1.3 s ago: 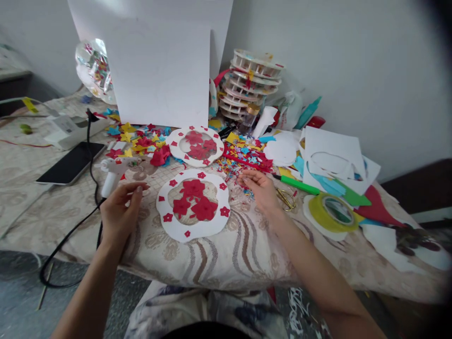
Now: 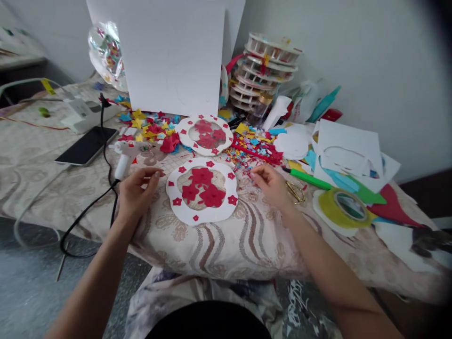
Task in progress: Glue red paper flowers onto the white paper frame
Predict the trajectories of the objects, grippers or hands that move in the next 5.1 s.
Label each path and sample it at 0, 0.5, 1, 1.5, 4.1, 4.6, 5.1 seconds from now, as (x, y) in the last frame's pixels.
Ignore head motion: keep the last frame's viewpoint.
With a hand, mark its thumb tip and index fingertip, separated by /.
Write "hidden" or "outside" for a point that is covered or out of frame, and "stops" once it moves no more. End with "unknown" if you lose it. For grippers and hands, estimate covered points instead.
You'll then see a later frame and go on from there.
left hand: (159, 176)/(161, 171) (159, 175)/(161, 173) (165, 182)/(159, 170) (176, 172)/(170, 163) unknown
right hand: (253, 175)/(253, 174) (231, 197)/(237, 196) (245, 191)/(239, 181) (249, 198)/(239, 189) (270, 155)/(265, 155) (273, 144)/(273, 145) (273, 144)/(271, 144)

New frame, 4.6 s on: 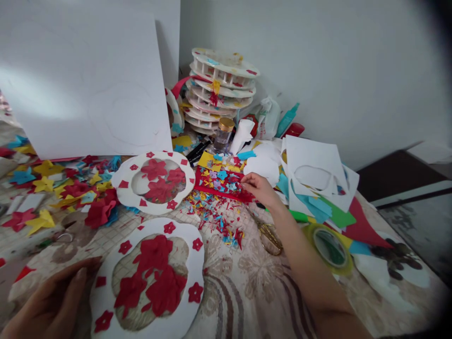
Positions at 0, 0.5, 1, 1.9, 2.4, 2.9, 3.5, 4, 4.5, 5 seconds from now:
white hot glue gun: (18, 271) (18, 271) (18, 271) (18, 271) (18, 271) (18, 271) (18, 271) (18, 271) (18, 271) outside
right hand: (242, 185)/(243, 184) (242, 185)/(240, 184) (243, 198)/(242, 193) (239, 223)/(238, 221) (238, 227)/(237, 224) (223, 250)/(218, 248) (217, 255)/(212, 255) (217, 255)/(211, 254) (217, 253)/(212, 252) (215, 261)/(208, 263)

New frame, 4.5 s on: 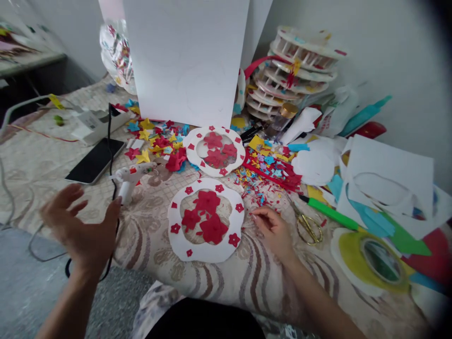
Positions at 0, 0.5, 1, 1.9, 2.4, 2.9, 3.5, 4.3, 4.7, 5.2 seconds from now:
white hot glue gun: (132, 176) (128, 173) (197, 179) (227, 186) (229, 187) (214, 176) (215, 174) (211, 173) stops
left hand: (125, 201)/(77, 185) (134, 189)/(130, 181) (194, 192)/(184, 193) (218, 193)/(216, 190) (218, 194)/(216, 191) (207, 186)/(198, 188) (211, 181)/(199, 186) (209, 185)/(195, 187) stops
right hand: (256, 217)/(253, 215) (255, 221)/(250, 220) (252, 222)/(247, 219) (250, 224)/(243, 220) (249, 224)/(242, 220) (279, 194)/(273, 192) (281, 170)/(277, 170) (283, 161)/(274, 161) (277, 162)/(269, 161) (269, 160)/(260, 160)

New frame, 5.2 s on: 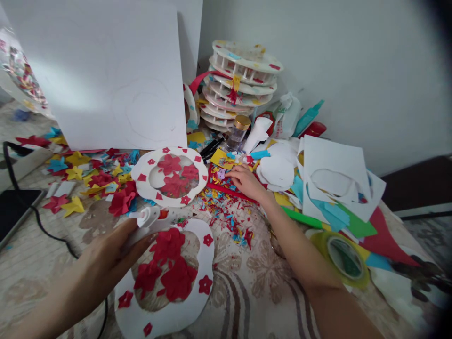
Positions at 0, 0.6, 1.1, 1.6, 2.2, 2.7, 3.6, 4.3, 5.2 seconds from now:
right hand: (233, 177)/(225, 178) (233, 178)/(226, 179) (233, 175)/(228, 177) (236, 172)/(227, 174) (230, 172)/(226, 173) (232, 171)/(228, 173) (250, 180)/(245, 177) (255, 172)/(248, 168) (257, 182)/(251, 184)

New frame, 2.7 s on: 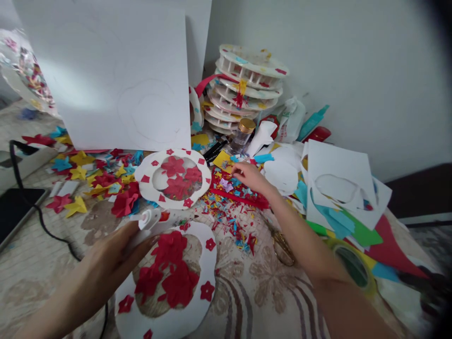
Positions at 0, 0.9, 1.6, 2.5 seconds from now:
right hand: (235, 174)/(231, 176) (253, 183)/(248, 181) (259, 176)/(252, 171) (260, 186)/(254, 187)

